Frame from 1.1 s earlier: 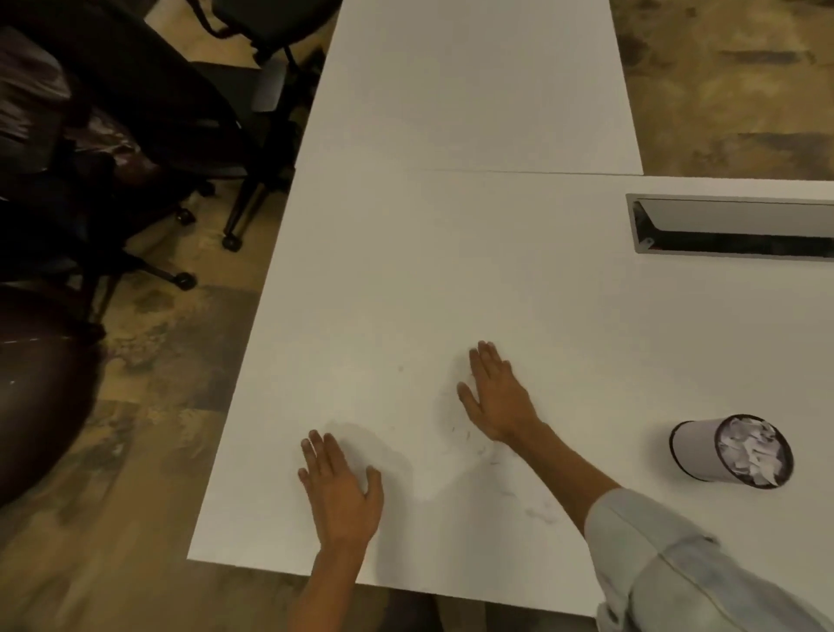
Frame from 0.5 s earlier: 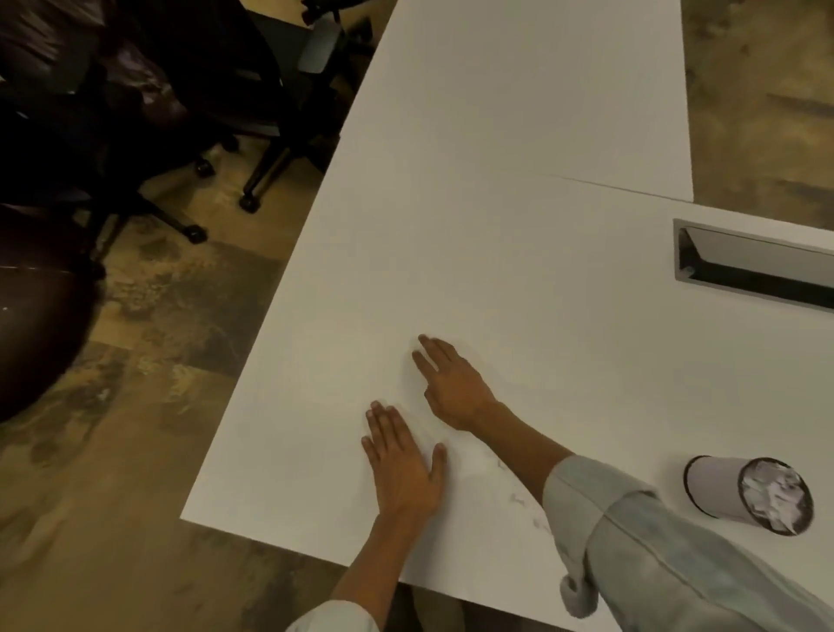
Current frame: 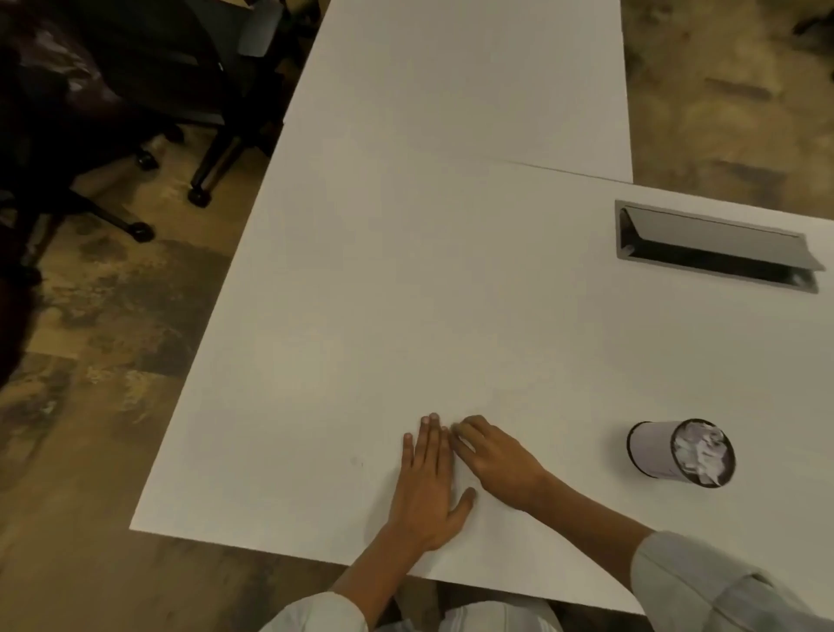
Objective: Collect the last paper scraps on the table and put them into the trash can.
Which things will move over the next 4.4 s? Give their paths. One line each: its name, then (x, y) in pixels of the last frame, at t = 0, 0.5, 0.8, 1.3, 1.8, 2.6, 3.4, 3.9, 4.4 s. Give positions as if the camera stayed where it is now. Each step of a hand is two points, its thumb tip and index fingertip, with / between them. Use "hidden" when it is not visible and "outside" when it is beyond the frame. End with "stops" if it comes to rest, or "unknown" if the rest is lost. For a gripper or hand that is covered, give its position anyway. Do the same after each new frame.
bunch of white paper scraps: (475, 469) (477, 471) (482, 467) (464, 460) hidden hidden (702, 447) stops
left hand: (474, 485)/(445, 428) (421, 463)/(368, 417) (430, 486)/(381, 438) (442, 474)/(442, 418) (430, 466)/(466, 434) (465, 480)/(465, 481) (714, 433)/(724, 433) (595, 426)/(598, 407) (428, 468)/(466, 432)
right hand: (478, 452)/(455, 436) (502, 491)/(478, 451) (531, 517)/(580, 457) (447, 483)/(486, 432) (481, 489)/(476, 439) (467, 497)/(463, 489) (766, 475)/(743, 447) (652, 464)/(654, 448) (460, 509)/(470, 469)

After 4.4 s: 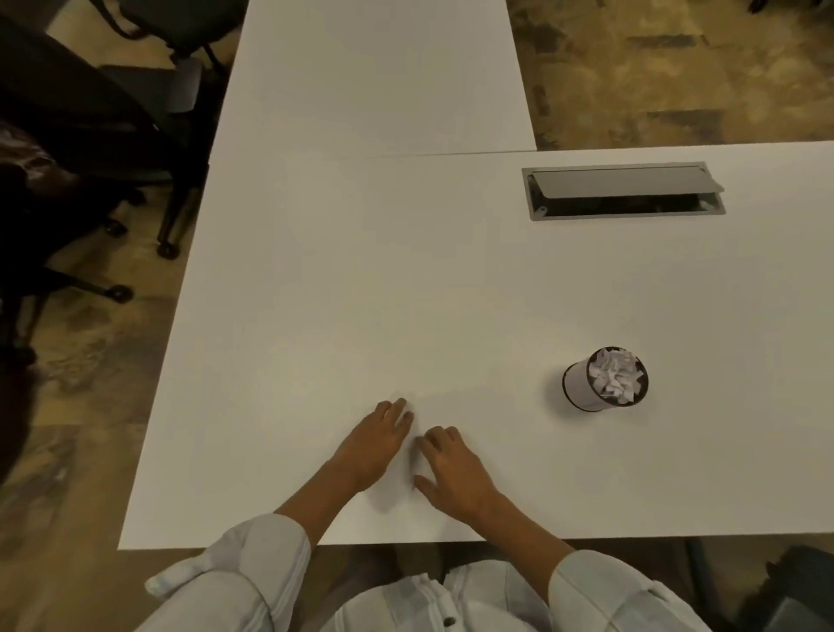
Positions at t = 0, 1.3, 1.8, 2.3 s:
left hand: (379, 444)/(409, 404) (377, 473)/(378, 470) (376, 463)/(377, 460) (448, 413)/(452, 411)
right hand: (408, 473)/(417, 436) (471, 499)/(468, 466) (440, 524)/(426, 514) (549, 427)/(553, 423)

